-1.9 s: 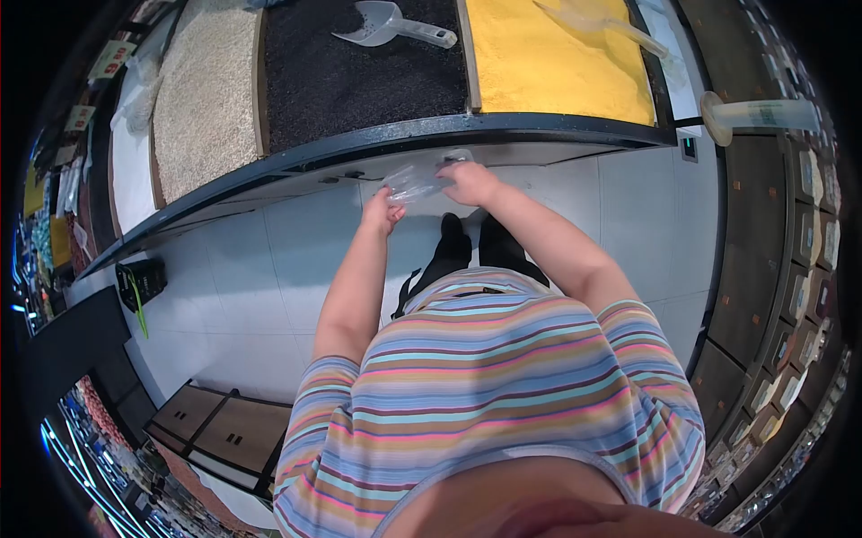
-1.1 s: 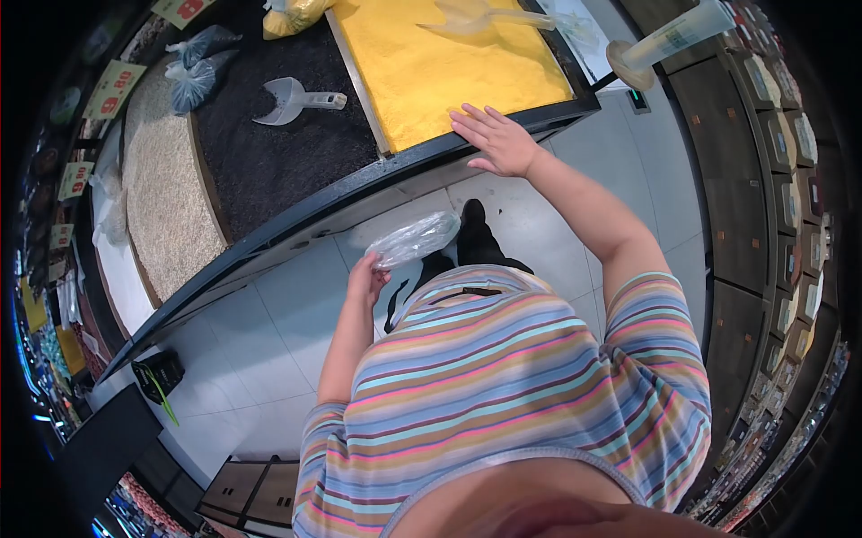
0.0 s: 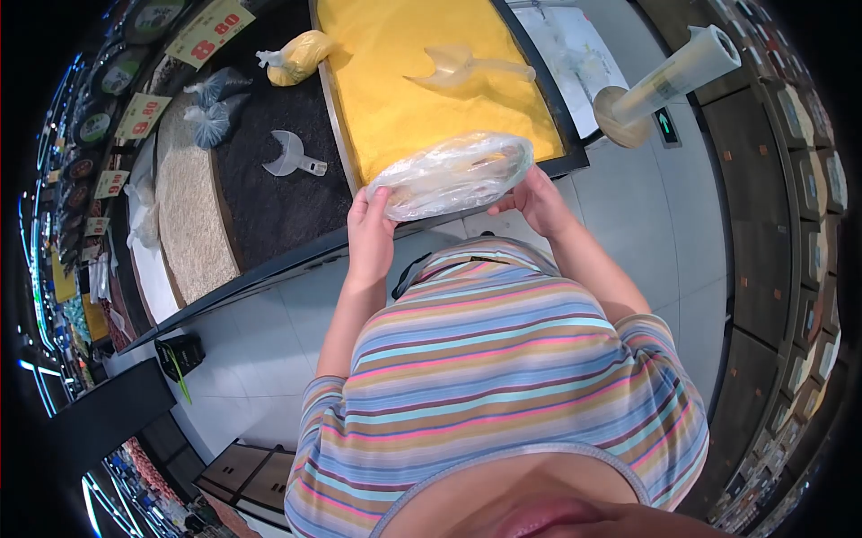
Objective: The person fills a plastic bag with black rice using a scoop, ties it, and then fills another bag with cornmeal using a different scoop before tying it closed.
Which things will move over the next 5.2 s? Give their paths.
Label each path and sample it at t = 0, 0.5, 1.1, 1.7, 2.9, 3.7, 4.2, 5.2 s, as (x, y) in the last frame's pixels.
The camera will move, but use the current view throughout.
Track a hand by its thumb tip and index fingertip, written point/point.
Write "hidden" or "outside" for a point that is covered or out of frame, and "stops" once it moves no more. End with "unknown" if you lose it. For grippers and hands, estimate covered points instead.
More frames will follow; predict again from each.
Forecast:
clear plastic bag: (451, 176) (429, 139) (401, 143) (375, 161) (412, 169) (403, 158) (399, 146) (384, 168)
translucent plastic scoop: (463, 67) (463, 67) (463, 67) (463, 67) (504, 29) (465, 45) (485, 85) (401, 154)
left hand: (383, 188)/(390, 177) (360, 177)/(355, 164) (350, 169)/(337, 152) (329, 177)/(326, 163) (370, 187)/(367, 176) (358, 170)/(362, 163) (363, 168)/(369, 162) (369, 174)/(373, 157)
right hand: (520, 168)/(496, 155) (486, 121)/(479, 112) (459, 145)/(448, 138) (452, 132)/(450, 119) (513, 12)/(521, 8) (469, 22)/(464, 24) (515, 61)/(493, 60) (388, 174)/(376, 133)

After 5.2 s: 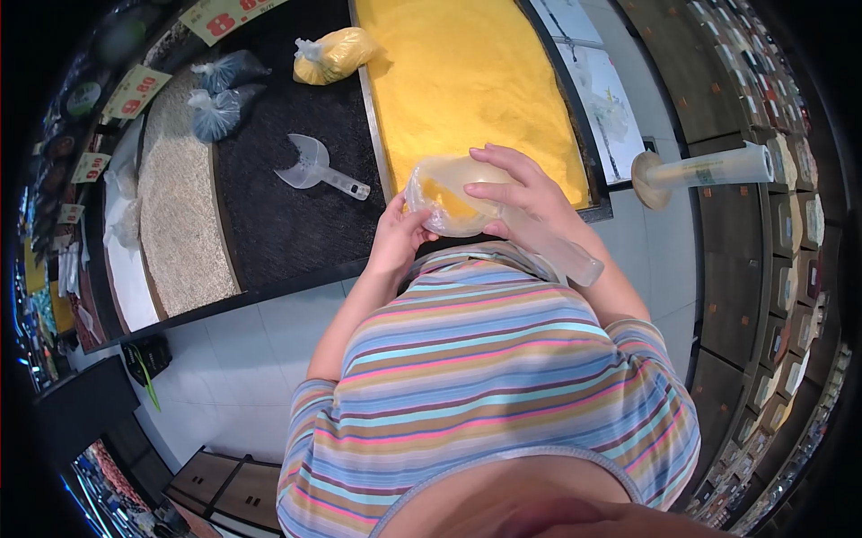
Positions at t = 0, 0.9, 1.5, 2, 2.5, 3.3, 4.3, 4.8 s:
translucent plastic scoop: (492, 206) (507, 145) (540, 149) (491, 198) (537, 143) (475, 118) (496, 189) (455, 196)
left hand: (428, 209)/(428, 189) (413, 211)/(416, 199) (411, 205)/(416, 194) (410, 206)/(414, 191) (408, 205)/(414, 193) (406, 199)/(415, 193) (416, 203)/(421, 182) (408, 213)/(420, 183)
right hand: (487, 229)/(477, 181) (523, 133)/(514, 128) (589, 147)/(567, 130) (490, 206)/(490, 166) (567, 142)/(566, 117) (489, 108)/(491, 103) (512, 186)/(509, 158) (431, 211)/(426, 176)

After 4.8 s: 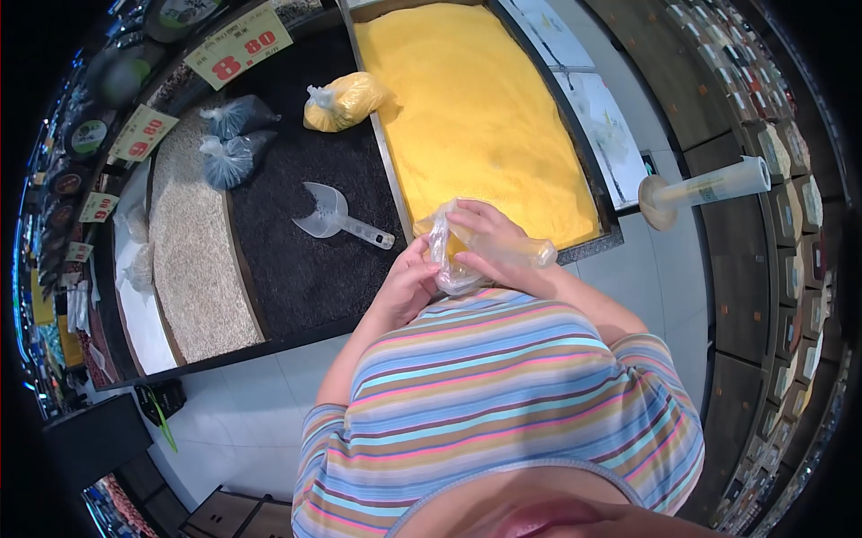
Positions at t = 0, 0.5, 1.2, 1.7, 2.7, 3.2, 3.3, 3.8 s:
clear plastic bag: (454, 253) (463, 241) (466, 228) (468, 233) (467, 247) (458, 239) (463, 236) (464, 231)
translucent plastic scoop: (485, 245) (537, 200) (483, 132) (496, 140) (513, 234) (512, 217) (527, 203) (528, 153)
left hand: (439, 263)/(446, 231) (440, 250)/(447, 227) (433, 241)/(439, 225) (434, 244)/(438, 227) (440, 244)/(441, 225) (432, 241)/(428, 223) stops
right hand: (461, 259)/(454, 226) (557, 194)/(544, 155) (479, 125)/(494, 111) (510, 131)/(513, 125) (509, 244)/(510, 203) (499, 241)/(488, 189) (528, 223)/(518, 169) (554, 146)/(550, 145)

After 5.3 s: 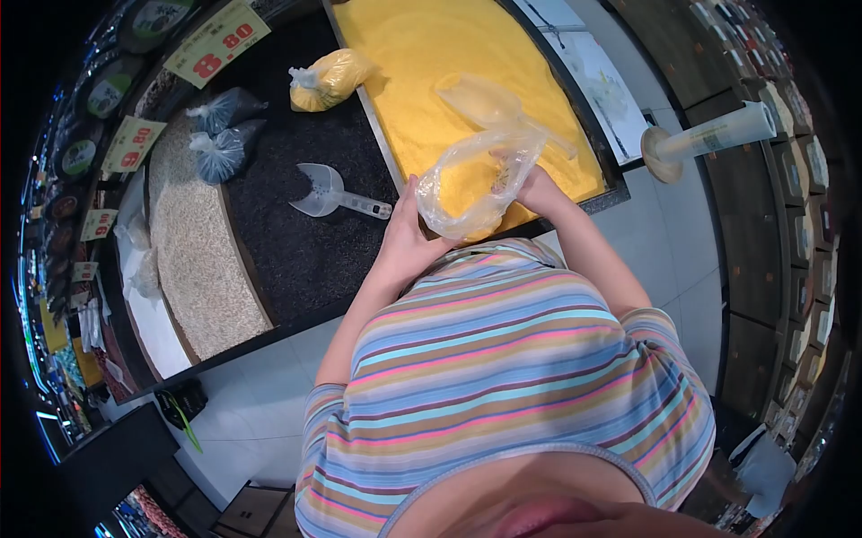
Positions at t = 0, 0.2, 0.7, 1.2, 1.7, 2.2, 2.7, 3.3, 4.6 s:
clear plastic bag: (473, 186) (464, 179) (466, 142) (464, 148) (437, 39) (459, 29) (487, 69) (479, 88) (452, 60)
left hand: (455, 227)/(434, 181) (449, 190)/(446, 175) (429, 112)/(433, 97) (454, 76)/(469, 69) outside outside outside outside outside
right hand: (499, 179)/(494, 157) (495, 158)/(483, 158) (515, 98)/(503, 105) (464, 57)/(454, 38) (482, 143)/(504, 102) (473, 131)/(438, 131) (553, 24)/(500, 12) (528, 46)/(499, 46) (508, 60)/(469, 58)

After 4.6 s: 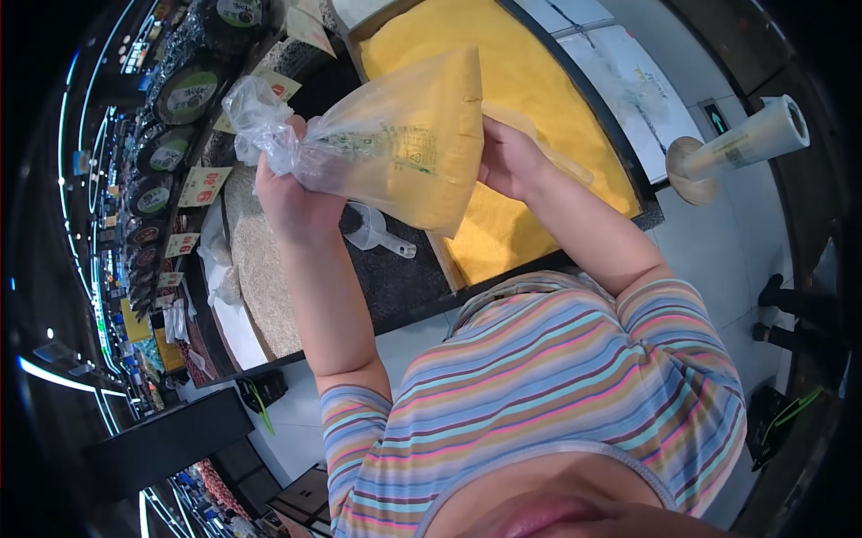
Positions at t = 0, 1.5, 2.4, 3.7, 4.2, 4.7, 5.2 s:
clear plastic bag: (397, 145) (564, 234) (563, 239) (433, 205) (430, 201) (439, 225) (513, 257)
left hand: (279, 130)/(295, 129) (601, 324)/(600, 315) (513, 273)/(532, 233) (269, 229)/(282, 246) (289, 222)/(305, 235) (288, 232)/(323, 244) (596, 246)/(590, 233)
right hand: (471, 113)/(437, 118) (503, 123)/(443, 167) (521, 174)/(488, 215) (500, 194)/(466, 153) (507, 162)/(478, 163) (508, 186)/(488, 158) (509, 241)/(489, 194)

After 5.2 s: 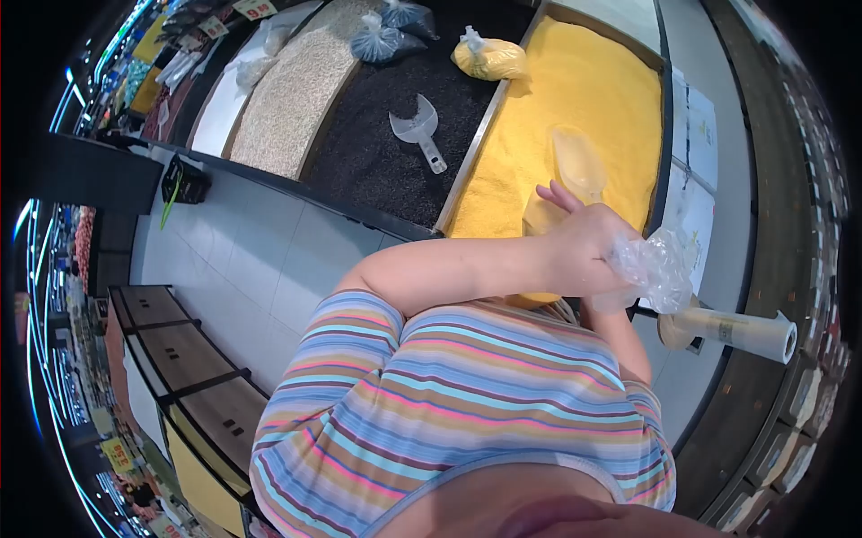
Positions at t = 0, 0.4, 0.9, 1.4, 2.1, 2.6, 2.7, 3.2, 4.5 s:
clear plastic bag: (552, 235) (546, 278) (558, 220) (488, 136) (570, 256) (559, 255) (560, 253) (564, 210) (563, 232)
left hand: (630, 279)/(629, 269) (611, 243)/(621, 239) (530, 185)/(552, 174) (537, 195)/(580, 205) (581, 195)/(577, 182) (568, 209)/(577, 189) (572, 226)/(582, 193) (551, 218)/(558, 196) (556, 224)/(552, 213)
right hand: (556, 224)/(565, 183) (556, 239)/(564, 212) (603, 200)/(606, 188) (549, 133)/(565, 115) (589, 200)/(595, 186) (594, 177)/(583, 178) (596, 172)/(585, 172) (552, 187)/(553, 183) (560, 220)/(565, 214)

